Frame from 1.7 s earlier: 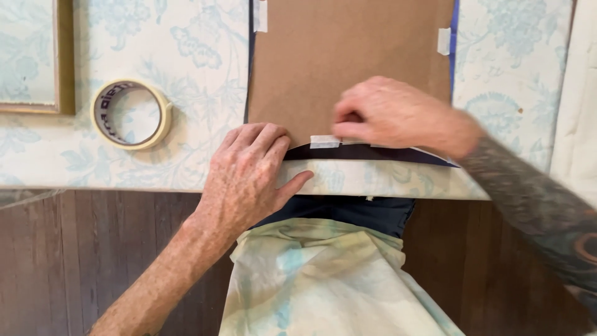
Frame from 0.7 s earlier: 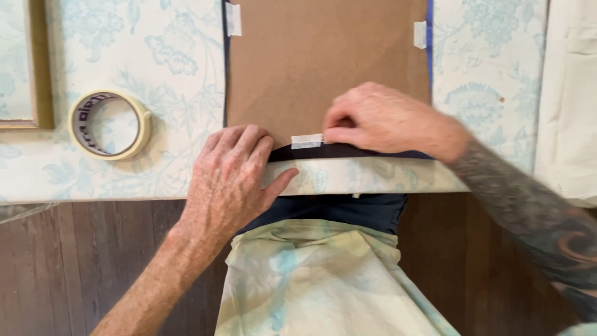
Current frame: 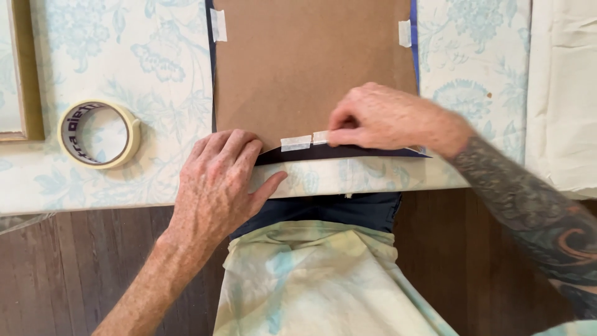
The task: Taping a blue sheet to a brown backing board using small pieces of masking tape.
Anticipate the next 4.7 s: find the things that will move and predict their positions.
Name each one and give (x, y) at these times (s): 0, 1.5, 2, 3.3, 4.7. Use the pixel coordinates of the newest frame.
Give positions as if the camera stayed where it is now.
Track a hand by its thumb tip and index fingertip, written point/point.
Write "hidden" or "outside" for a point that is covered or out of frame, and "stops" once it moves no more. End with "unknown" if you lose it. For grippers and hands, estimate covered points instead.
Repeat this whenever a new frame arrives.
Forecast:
roll of masking tape: (99, 133) (99, 133) (138, 161) (179, 156) (113, 136)
small piece of masking tape: hidden hidden hidden (221, 138) (277, 201)
left hand: (284, 171)/(259, 152) (159, 165)/(122, 125) (167, 196)/(153, 172) (205, 157)/(208, 142) (188, 147)/(158, 119)
right hand: (325, 143)/(336, 143) (412, 72)/(400, 113) (203, 178)/(183, 140) (201, 149)/(195, 129) (286, 207)/(280, 202)

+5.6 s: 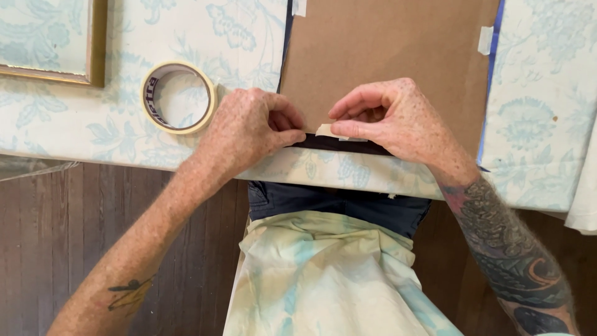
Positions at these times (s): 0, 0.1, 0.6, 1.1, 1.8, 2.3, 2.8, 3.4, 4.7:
blue sheet: (359, 147) (355, 147) (350, 149) (353, 149) (353, 147) (353, 146) (340, 146) (332, 144) (321, 142)
left hand: (303, 139)/(301, 130) (303, 141)/(299, 133) (297, 140)/(298, 137) (293, 137)/(294, 136) stops
right hand: (329, 130)/(330, 122) (327, 131)/(329, 121) (323, 129)/(340, 122) (321, 131)/(342, 123) (320, 132)/(343, 125) (318, 133)/(343, 126) (317, 136)/(335, 129) (318, 135)/(334, 132) (316, 138)/(331, 122)

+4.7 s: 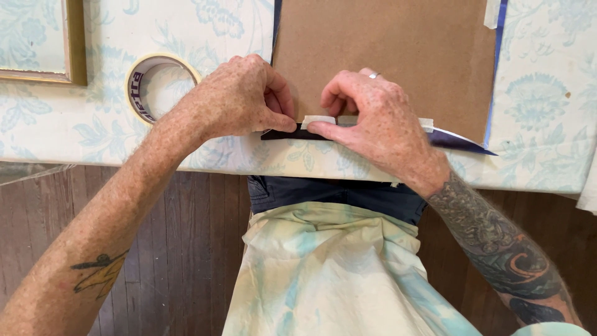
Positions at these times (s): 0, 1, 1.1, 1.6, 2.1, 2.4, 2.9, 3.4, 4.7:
blue sheet: (312, 135) (317, 135) (318, 135) (325, 134) (315, 134) (317, 136) (337, 136) (345, 138) (347, 138)
left hand: (286, 128)/(288, 128) (286, 128)/(286, 128) (286, 127)/(287, 127) (284, 125)/(287, 126) (287, 124)/(296, 129) (299, 131)/(296, 138) (313, 134)/(299, 129) (305, 128)/(300, 129) (300, 122)/(291, 125)
right hand: (313, 128)/(328, 110) (319, 129)/(330, 96) (321, 129)/(330, 94) (323, 123)/(338, 93) (327, 134)/(322, 109) (323, 133)/(318, 117) (322, 125)/(333, 122) (328, 131)/(337, 127) (323, 130)/(340, 129)

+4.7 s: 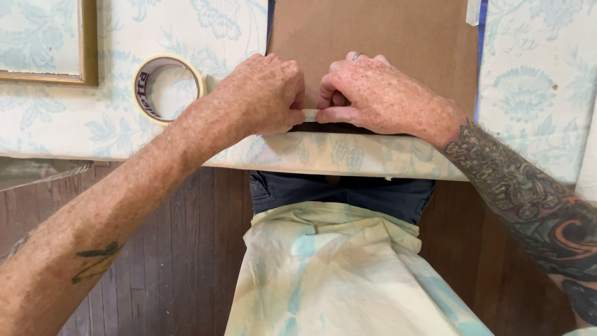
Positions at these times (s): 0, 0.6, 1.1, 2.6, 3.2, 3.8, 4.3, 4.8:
blue sheet: (340, 128) (344, 130) (346, 134) (357, 136) (371, 123) (316, 113) (322, 98) (322, 98)
left hand: (295, 114)/(287, 118) (294, 114)/(282, 115) (290, 111)/(288, 100) (298, 124)/(281, 95) (327, 164)/(306, 108) (325, 166)/(297, 106) (311, 162)/(289, 114) (309, 144)/(296, 109)
right hand: (316, 119)/(332, 118) (316, 118)/(332, 114) (319, 117)/(330, 114) (329, 115)/(338, 94) (328, 112)/(340, 99) (333, 141)/(317, 106) (358, 121)/(342, 98) (341, 126)/(323, 108)

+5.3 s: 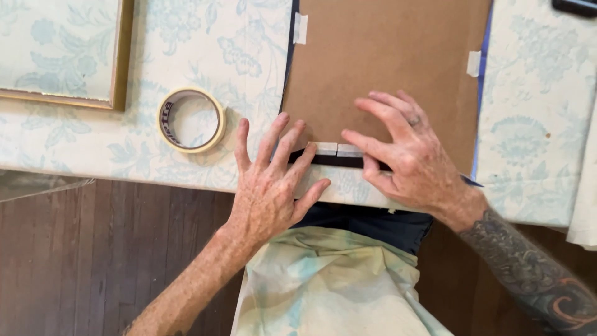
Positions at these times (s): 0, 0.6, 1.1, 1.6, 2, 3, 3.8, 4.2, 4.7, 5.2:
roll of masking tape: (191, 119) (191, 119) (193, 118) (211, 120) (213, 132) (202, 139) (234, 155) (233, 146) (265, 142) (241, 129)
small piece of masking tape: hidden hidden hidden hidden hidden hidden hidden (289, 139) (326, 140) (313, 139)
left hand: (330, 179)/(314, 147) (216, 146)/(207, 122) (222, 139)/(216, 121) (240, 143)/(238, 125) (244, 152)/(241, 137) (235, 159)/(231, 144) (265, 177)/(261, 157) (273, 157)/(271, 112) (302, 152)/(309, 146) (298, 146)/(310, 139)
right hand: (368, 152)/(344, 131) (346, 110)/(329, 97) (370, 177)/(347, 156) (366, 171)/(348, 156) (352, 153)/(349, 153) (331, 147)/(346, 152) (267, 150)/(262, 116) (303, 137)/(313, 115) (308, 150)/(314, 124) (305, 143)/(309, 133)

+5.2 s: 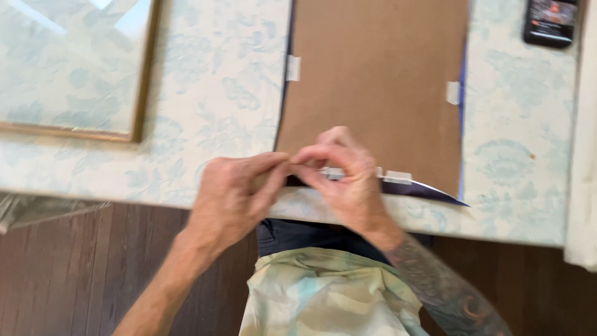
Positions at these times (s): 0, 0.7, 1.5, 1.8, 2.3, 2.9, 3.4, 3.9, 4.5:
roll of masking tape: (231, 155) (213, 143) (246, 141) stops
small piece of masking tape: (297, 163) (390, 254) (443, 231) (448, 240) (439, 241) (434, 242) (434, 243) (434, 240) (433, 228)
left hand: (284, 170)/(295, 163) (233, 151)/(217, 116) (439, 231)/(439, 227) (443, 238)/(439, 232) (431, 236)/(428, 234) (427, 235)/(423, 235) (426, 238)/(423, 236) (425, 234)/(423, 233) (426, 226)/(425, 224)
right hand: (290, 167)/(292, 158) (381, 259)/(385, 227) (441, 245)/(449, 229) (459, 210)/(471, 191) (453, 204)/(465, 186) (461, 200)/(461, 194) (459, 202)/(464, 191) (453, 211)/(463, 187) (462, 201)/(467, 199)

